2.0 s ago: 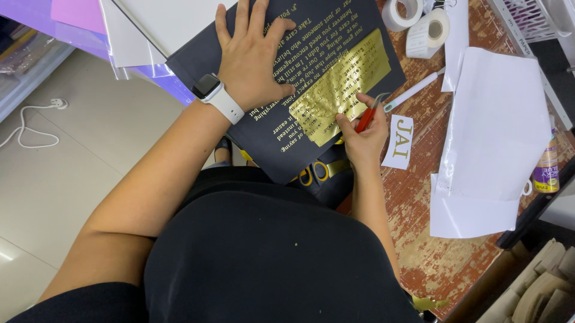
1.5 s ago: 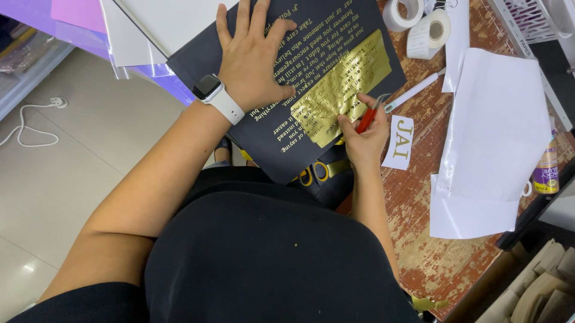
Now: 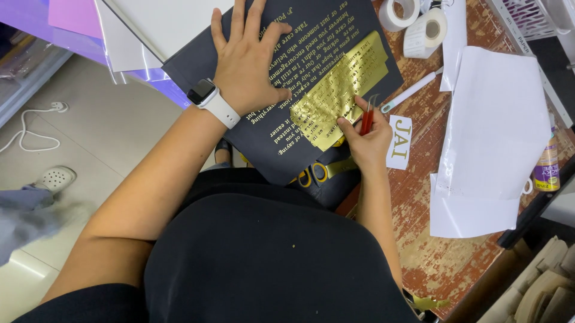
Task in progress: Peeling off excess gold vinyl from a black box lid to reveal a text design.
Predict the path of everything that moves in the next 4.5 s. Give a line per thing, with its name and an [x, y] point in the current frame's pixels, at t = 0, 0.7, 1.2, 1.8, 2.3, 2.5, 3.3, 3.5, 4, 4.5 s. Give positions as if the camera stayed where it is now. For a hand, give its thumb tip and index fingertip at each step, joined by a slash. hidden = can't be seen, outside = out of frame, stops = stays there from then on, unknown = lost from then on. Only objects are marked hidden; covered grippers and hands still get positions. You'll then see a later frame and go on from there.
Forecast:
left hand: [290, 97]/[287, 33] [291, 95]/[287, 32] [291, 96]/[287, 31] [291, 96]/[287, 31] [306, 97]/[288, 34] [308, 99]/[291, 35] [303, 98]/[293, 38] stops

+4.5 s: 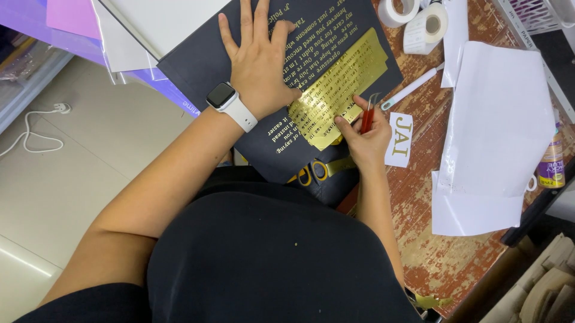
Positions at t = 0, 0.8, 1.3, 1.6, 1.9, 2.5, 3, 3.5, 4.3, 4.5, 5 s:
gold vinyl sheet: [338, 90] [339, 89] [342, 87] [342, 88] [342, 86] [344, 85] [345, 83] [341, 91] [344, 72] [343, 64] [346, 61]
red-handled tweezers: [367, 116] [367, 116] [372, 117] [366, 121] [380, 134] [402, 67] [351, 26] [345, 38] [386, 91] [342, 112] [315, 103]
left hand: [300, 96]/[289, 34] [297, 89]/[290, 34] [313, 140]/[318, 114] [327, 132]/[329, 129] [326, 134]/[326, 129] [317, 133]/[325, 123] [314, 133]/[325, 121] [321, 134]/[328, 127] [299, 111]/[315, 97] [286, 92]/[302, 70] [288, 94]/[296, 69]
right hand: [338, 118]/[353, 99] [339, 118]/[354, 98] [344, 122]/[363, 100] [350, 119]/[360, 100] [389, 123]/[383, 107] [384, 59]/[388, 56] [340, 46]/[353, 41] [339, 47]/[348, 41] [385, 99]/[383, 84] [345, 116]/[343, 106] [322, 109]/[318, 102]

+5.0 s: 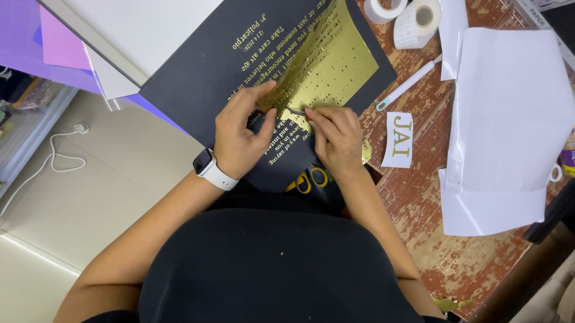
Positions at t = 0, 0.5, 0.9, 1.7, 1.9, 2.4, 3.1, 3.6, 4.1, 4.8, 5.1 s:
gold vinyl sheet: [325, 68] [325, 69] [323, 67] [332, 90] [330, 88] [327, 91] [328, 94] stops
red-handled tweezers: [301, 112] [300, 112] [301, 113] hidden hidden hidden [354, 122] stops
left hand: [270, 107]/[273, 82] [269, 108]/[274, 83] [266, 104]/[267, 79] [298, 142]/[315, 126] [301, 148]/[318, 129] [302, 151]/[320, 133] [278, 105]/[273, 72] [288, 103]/[265, 39] [285, 103]/[266, 39] [293, 97]/[265, 41] [300, 87]/[264, 47]
right hand: [309, 117]/[304, 110] [307, 117]/[303, 111] [308, 119]/[304, 112] [309, 122]/[310, 125] [316, 126]/[314, 134] [378, 132]/[363, 120] [334, 115]/[353, 136] [335, 115]/[355, 137] [335, 117]/[356, 137] [335, 119]/[346, 125] [334, 120]/[350, 118]

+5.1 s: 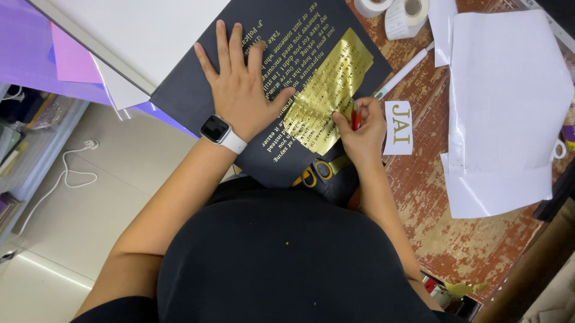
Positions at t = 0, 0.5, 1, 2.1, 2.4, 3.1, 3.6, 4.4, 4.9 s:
left hand: [300, 84]/[263, 49] [297, 90]/[263, 46] [297, 91]/[263, 46] [297, 89]/[263, 48] [296, 89]/[262, 47] [306, 86]/[281, 51] stops
right hand: [334, 114]/[350, 111] [335, 114]/[342, 96] [334, 117]/[353, 138] [340, 115]/[352, 138] [339, 115]/[354, 138] [338, 111]/[338, 103] [336, 112]/[339, 127] [334, 111]/[337, 99] [333, 110]/[338, 95]

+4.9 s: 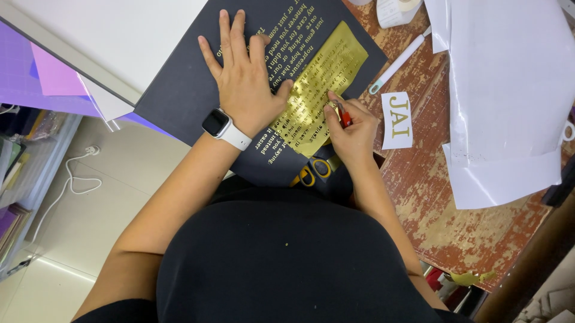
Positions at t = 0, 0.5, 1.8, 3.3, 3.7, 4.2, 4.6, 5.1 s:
red-handled tweezers: [343, 115] [345, 116] [348, 117] [352, 124] [352, 123] [346, 126] stops
left hand: [288, 83]/[267, 50] [287, 81]/[268, 50] [283, 75]/[264, 50] [278, 84]/[266, 50] [276, 84]/[263, 51] [275, 83]/[263, 50] [275, 83]/[263, 49] [278, 79]/[261, 53]
right hand: [326, 108]/[330, 92] [327, 109]/[332, 93] [332, 110]/[344, 137] [339, 114]/[337, 103] [341, 114]/[337, 104] [335, 117]/[336, 107] stops

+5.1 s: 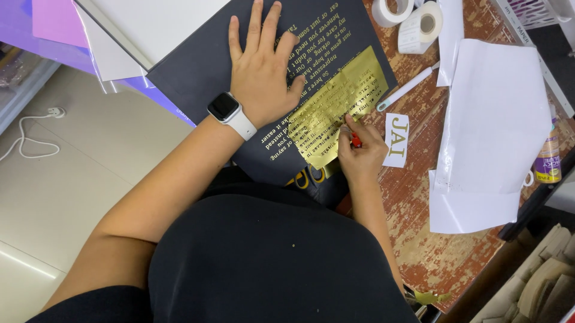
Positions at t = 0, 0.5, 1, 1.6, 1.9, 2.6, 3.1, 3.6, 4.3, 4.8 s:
left hand: [301, 78]/[291, 49] [317, 88]/[293, 49] [312, 84]/[294, 45] [313, 85]/[294, 45] [316, 86]/[296, 46] [310, 84]/[292, 44] [322, 79]/[294, 46] [320, 80]/[294, 43] [323, 88]/[299, 45] [314, 85]/[297, 46]

